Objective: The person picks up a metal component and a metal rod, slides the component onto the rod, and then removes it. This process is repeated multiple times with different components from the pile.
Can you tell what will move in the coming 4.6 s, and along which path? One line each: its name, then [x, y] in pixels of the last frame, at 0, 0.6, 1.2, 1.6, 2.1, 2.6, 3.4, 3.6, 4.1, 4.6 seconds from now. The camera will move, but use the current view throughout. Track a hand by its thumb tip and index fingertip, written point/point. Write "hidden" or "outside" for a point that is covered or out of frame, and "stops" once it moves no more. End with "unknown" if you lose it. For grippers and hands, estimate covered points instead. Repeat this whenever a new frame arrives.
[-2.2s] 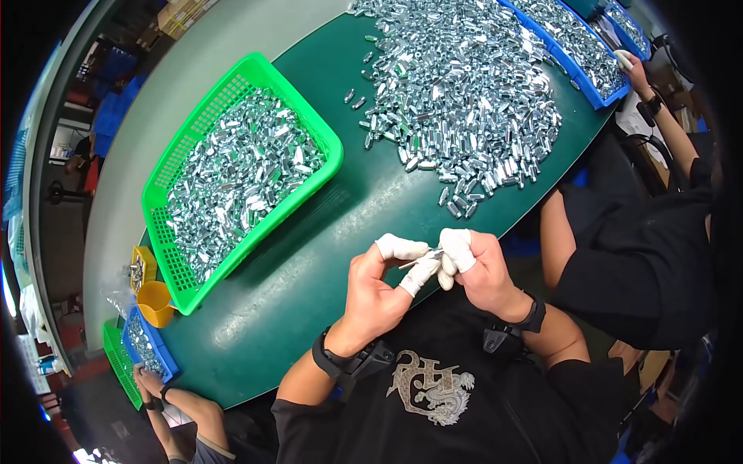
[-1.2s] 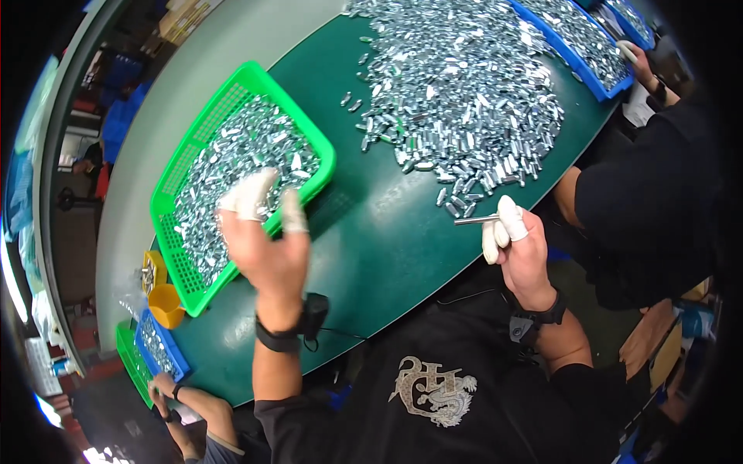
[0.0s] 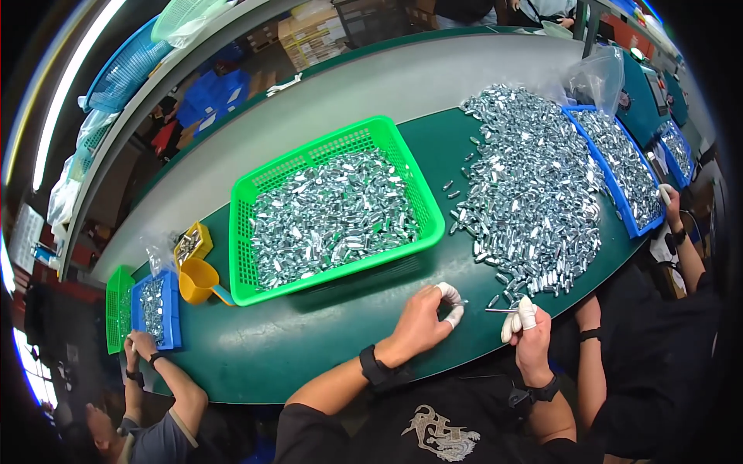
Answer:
thin metal rod: [506, 311] [490, 323] [477, 327] [498, 307] [510, 311] [524, 314] [484, 322] [485, 323] [484, 317] [477, 327]
small silver metal sleeve: [462, 303] [473, 326] [474, 328] hidden hidden hidden hidden hidden hidden hidden
small silver metal sleeve: hidden hidden hidden hidden hidden [482, 289] [452, 323] [453, 319] [455, 317] [459, 327]
left hand: [457, 306]/[462, 291] [473, 332]/[478, 318] [473, 340]/[473, 334] [426, 286]/[422, 276] [486, 295]/[478, 271] [483, 297]/[480, 288] [451, 332]/[453, 316] [451, 329]/[451, 314] [461, 326]/[460, 311] [464, 336]/[464, 320]
right hand: [525, 299]/[516, 328] [505, 311]/[500, 340] [488, 320]/[481, 342] [518, 296]/[508, 327] [531, 298]/[523, 327] [543, 301]/[533, 329] [511, 311]/[501, 341] [513, 312]/[503, 342] [506, 310]/[498, 338] [491, 316]/[482, 343]

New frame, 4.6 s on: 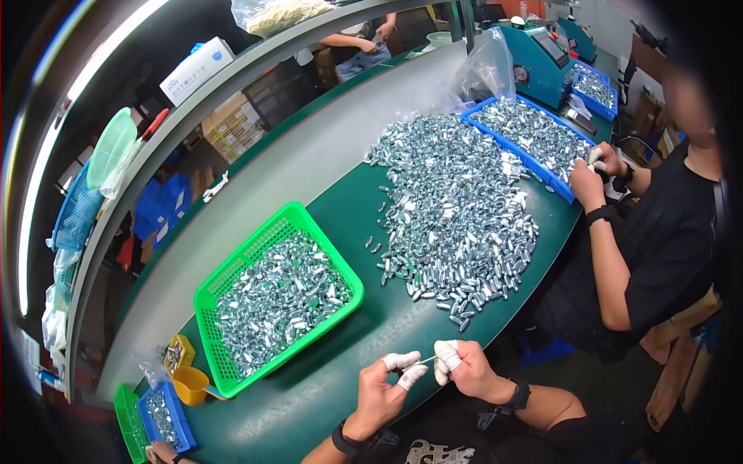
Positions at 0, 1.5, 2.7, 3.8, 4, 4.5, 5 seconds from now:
thin metal rod: [430, 360] [473, 317] [438, 348] [461, 322] [465, 319] [474, 322] [470, 326]
left hand: [422, 370]/[417, 357] [354, 310]/[345, 294] [424, 360]/[421, 352] [317, 305]/[309, 299] [279, 297]/[267, 291] [414, 308]/[398, 292] [414, 308]/[400, 297]
right hand: [438, 346]/[441, 371] [490, 300]/[491, 330] [445, 337]/[447, 362] [476, 308]/[477, 335] [482, 305]/[481, 332] [490, 307]/[490, 335] [486, 311]/[485, 340]

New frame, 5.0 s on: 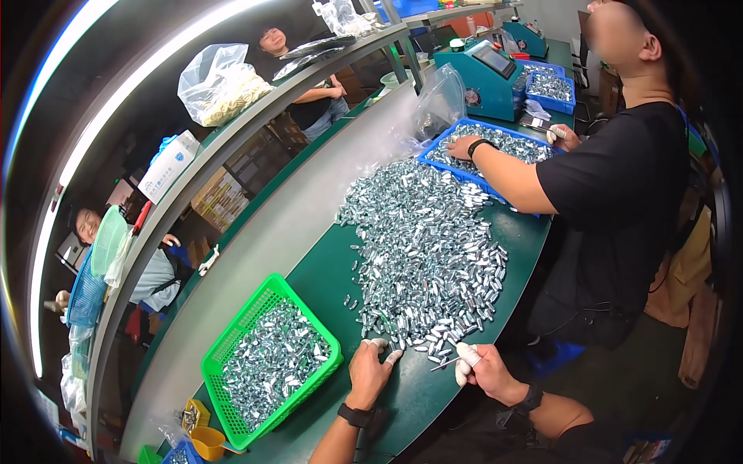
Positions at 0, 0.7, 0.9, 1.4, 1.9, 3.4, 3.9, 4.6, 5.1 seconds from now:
thin metal rod: [447, 363] [420, 378] [424, 381] [429, 368] [414, 385] [445, 361] [456, 363] [416, 380] [403, 393]
left hand: [399, 352]/[384, 345] [400, 396]/[398, 385] [400, 398]/[395, 386] [405, 387]/[395, 371] [399, 397]/[400, 383] [304, 362]/[298, 355] [365, 341]/[363, 339] [395, 395]/[395, 381] [391, 404]/[390, 394]
right hand: [461, 346]/[465, 373] [434, 362]/[443, 385] [437, 363]/[446, 387] [446, 349]/[452, 376] [426, 366]/[435, 390] [461, 343]/[466, 370] [477, 345]/[468, 367] [427, 362]/[436, 388] [408, 381]/[416, 403]

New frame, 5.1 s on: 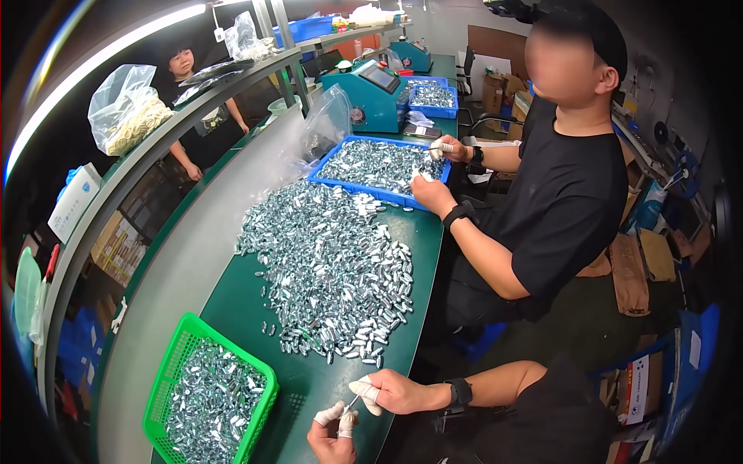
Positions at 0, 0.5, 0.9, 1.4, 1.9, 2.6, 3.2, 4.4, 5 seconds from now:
thin metal rod: [354, 400] [365, 401] [378, 382] [385, 350] [395, 355] [382, 370] [373, 376] [355, 387] [362, 398]
small silver metal sleeve: [345, 412] [358, 408] [370, 391] hidden hidden hidden hidden hidden hidden
small silver metal sleeve: hidden hidden hidden hidden hidden hidden [346, 396] [336, 406] [339, 413]
left hand: [346, 416]/[341, 406] [353, 407]/[366, 410] [366, 396]/[359, 389] [311, 387]/[296, 371] [310, 358]/[299, 346] [325, 377]/[316, 371] [348, 400]/[339, 393] [342, 411]/[331, 400] [344, 412]/[335, 411]
right hand: [354, 386]/[371, 406] [366, 387]/[367, 401] [372, 365]/[395, 381] [387, 329]/[405, 350] [401, 334]/[415, 358] [389, 350]/[405, 372] [381, 356]/[398, 377] [362, 363]/[381, 388] [370, 376]/[390, 396]

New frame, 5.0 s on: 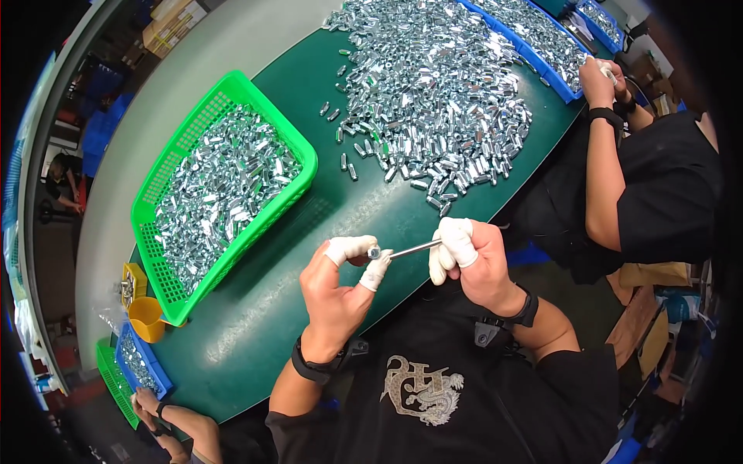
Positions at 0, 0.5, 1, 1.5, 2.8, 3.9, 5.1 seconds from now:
thin metal rod: [418, 248] [413, 254] [410, 258] [384, 263] [466, 221] [411, 233] [418, 246]
small silver metal sleeve: [374, 252] [393, 262] [391, 266] [372, 270] hidden hidden hidden
small silver metal sleeve: hidden hidden hidden hidden hidden [378, 249] [397, 254]
left hand: [379, 253]/[371, 246] [405, 271]/[394, 251] [399, 273]/[392, 255] [393, 270]/[385, 257] [362, 188]/[348, 169] [386, 257]/[383, 239] [401, 260]/[396, 245]
right hand: [448, 225]/[450, 264] [433, 238]/[439, 272] [430, 237]/[434, 274] [398, 248]/[384, 266] [490, 199]/[489, 236] [433, 213]/[437, 248] [427, 230]/[427, 259]

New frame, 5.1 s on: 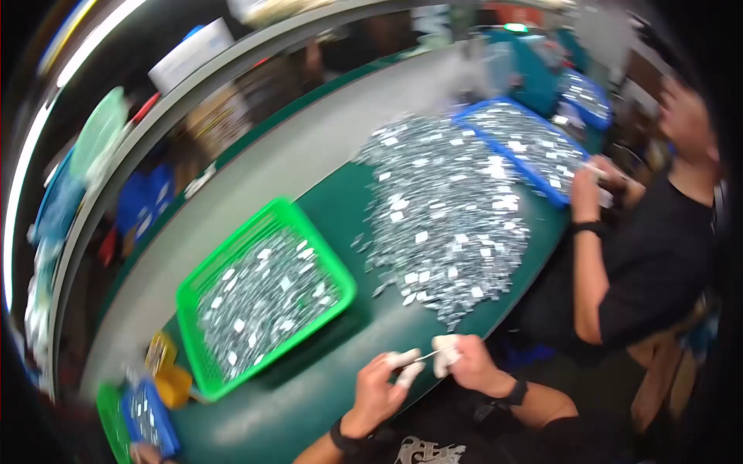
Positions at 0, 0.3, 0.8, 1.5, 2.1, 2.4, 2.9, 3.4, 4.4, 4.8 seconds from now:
thin metal rod: [427, 355] [422, 368] [428, 366] [453, 328] [476, 330] [457, 331] [443, 344] [434, 349] [439, 355] [424, 364]
small silver metal sleeve: [410, 362] [419, 369] [425, 369] hidden hidden hidden hidden hidden hidden hidden
small silver metal sleeve: [380, 290] [380, 290] [380, 290] [380, 290] [377, 295] [412, 334] [412, 355] [405, 360] [419, 362] [421, 365]
left hand: [413, 367]/[409, 355] [422, 370]/[418, 356] [423, 381]/[426, 377] [280, 315]/[275, 308] [374, 304]/[368, 289] [409, 342]/[408, 332] [411, 363]/[410, 347] [403, 370]/[402, 356] [423, 370]/[420, 350] [428, 370]/[425, 352]
right hand: [434, 342]/[435, 365] [429, 352]/[438, 376] [431, 356]/[438, 376] [475, 305]/[479, 337] [494, 311]/[496, 339] [476, 312]/[478, 340] [462, 323]/[467, 353] [453, 330]/[456, 358] [457, 335]/[460, 362] [437, 347]/[445, 372]

